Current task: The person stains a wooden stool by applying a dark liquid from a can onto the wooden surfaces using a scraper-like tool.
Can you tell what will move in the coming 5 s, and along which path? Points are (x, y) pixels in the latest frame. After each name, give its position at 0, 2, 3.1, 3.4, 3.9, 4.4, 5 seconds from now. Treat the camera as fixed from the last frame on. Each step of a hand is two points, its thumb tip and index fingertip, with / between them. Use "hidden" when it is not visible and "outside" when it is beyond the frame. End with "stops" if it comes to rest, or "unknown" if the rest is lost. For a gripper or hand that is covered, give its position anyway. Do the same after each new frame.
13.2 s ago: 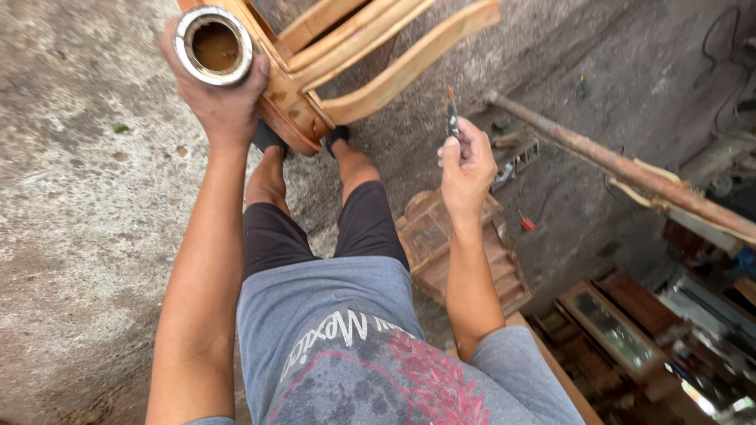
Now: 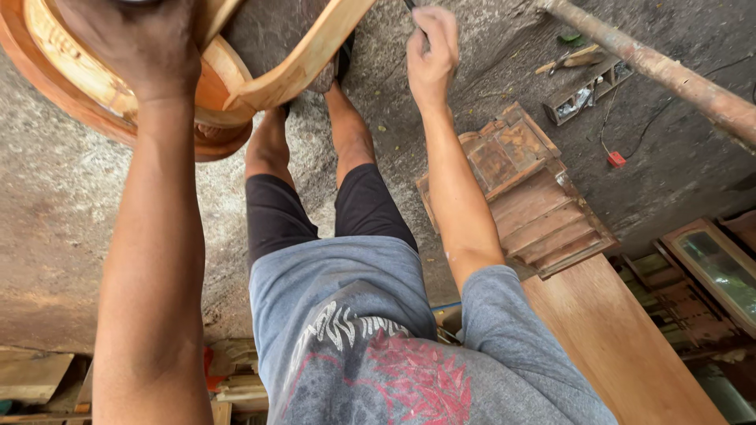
right hand: (421, 29)/(421, 13) (423, 3)/outside outside/(432, 10) outside outside stops

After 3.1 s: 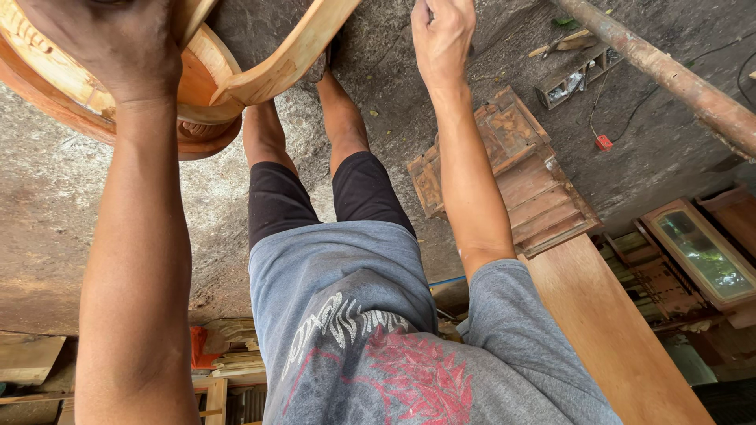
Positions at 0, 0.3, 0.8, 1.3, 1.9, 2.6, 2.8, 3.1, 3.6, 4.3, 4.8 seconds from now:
small dark-handled scraper tool: hidden hidden hidden hidden hidden (394, 32) (373, 55) (312, 53) (343, 78) outside outside
right hand: (427, 1)/(430, 14) (428, 2)/outside (423, 0)/outside outside outside (396, 46)/(397, 16) (370, 69)/(374, 41) (319, 75)/(322, 50) (344, 88)/(346, 62) (431, 18)/outside (435, 13)/outside

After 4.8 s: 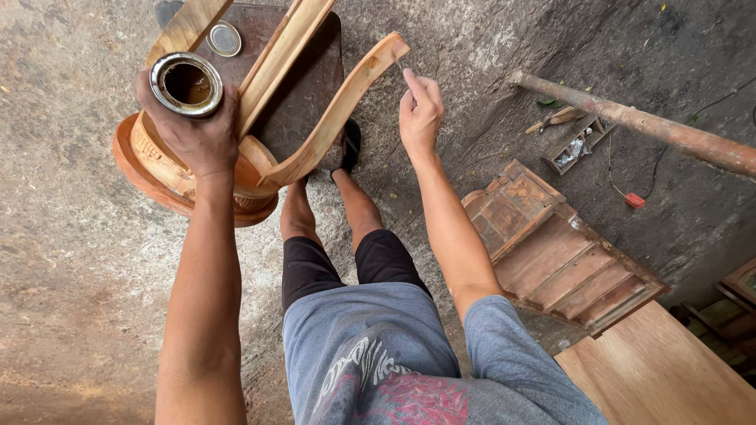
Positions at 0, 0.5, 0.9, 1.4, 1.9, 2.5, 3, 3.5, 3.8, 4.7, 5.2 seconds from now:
open metal can of wood stain: (185, 84) (187, 84) (190, 87) (190, 84) (188, 85) (187, 89) (187, 95) (195, 104) (195, 107) (200, 104) (184, 97)
small dark-handled scraper tool: (403, 71) (403, 67) (385, 90) (397, 71) (405, 57) (384, 58) (362, 78) (360, 79) (354, 87) (335, 109) (365, 132)
left hand: (231, 98)/(143, 74) (234, 98)/(148, 74) (234, 101)/(149, 76) (234, 101)/(148, 76) (234, 98)/(147, 73) (234, 93)/(144, 74) (230, 100)/(145, 76) (235, 104)/(156, 82) (235, 103)/(153, 86) (237, 102)/(157, 93) (228, 93)/(141, 78)
right hand: (407, 91)/(406, 70) (412, 99)/(412, 76) (400, 109)/(393, 89) (407, 97)/(399, 79) (413, 87)/(406, 65) (400, 84)/(391, 64) (385, 103)/(373, 85) (378, 104)/(368, 84) (386, 96)/(375, 77) (361, 118)/(344, 107) (364, 148)/(363, 139)

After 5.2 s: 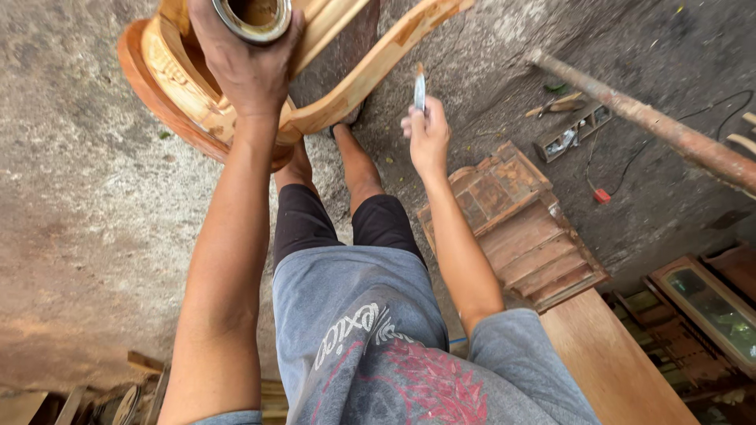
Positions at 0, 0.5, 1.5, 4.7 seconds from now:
open metal can of wood stain: (252, 13) outside outside (207, 12)
small dark-handled scraper tool: (419, 91) (417, 104) outside hidden
left hand: (299, 18)/outside (289, 11)/outside outside outside/(172, 29)
right hand: (416, 109)/(415, 99) (411, 121)/(415, 114) outside outside

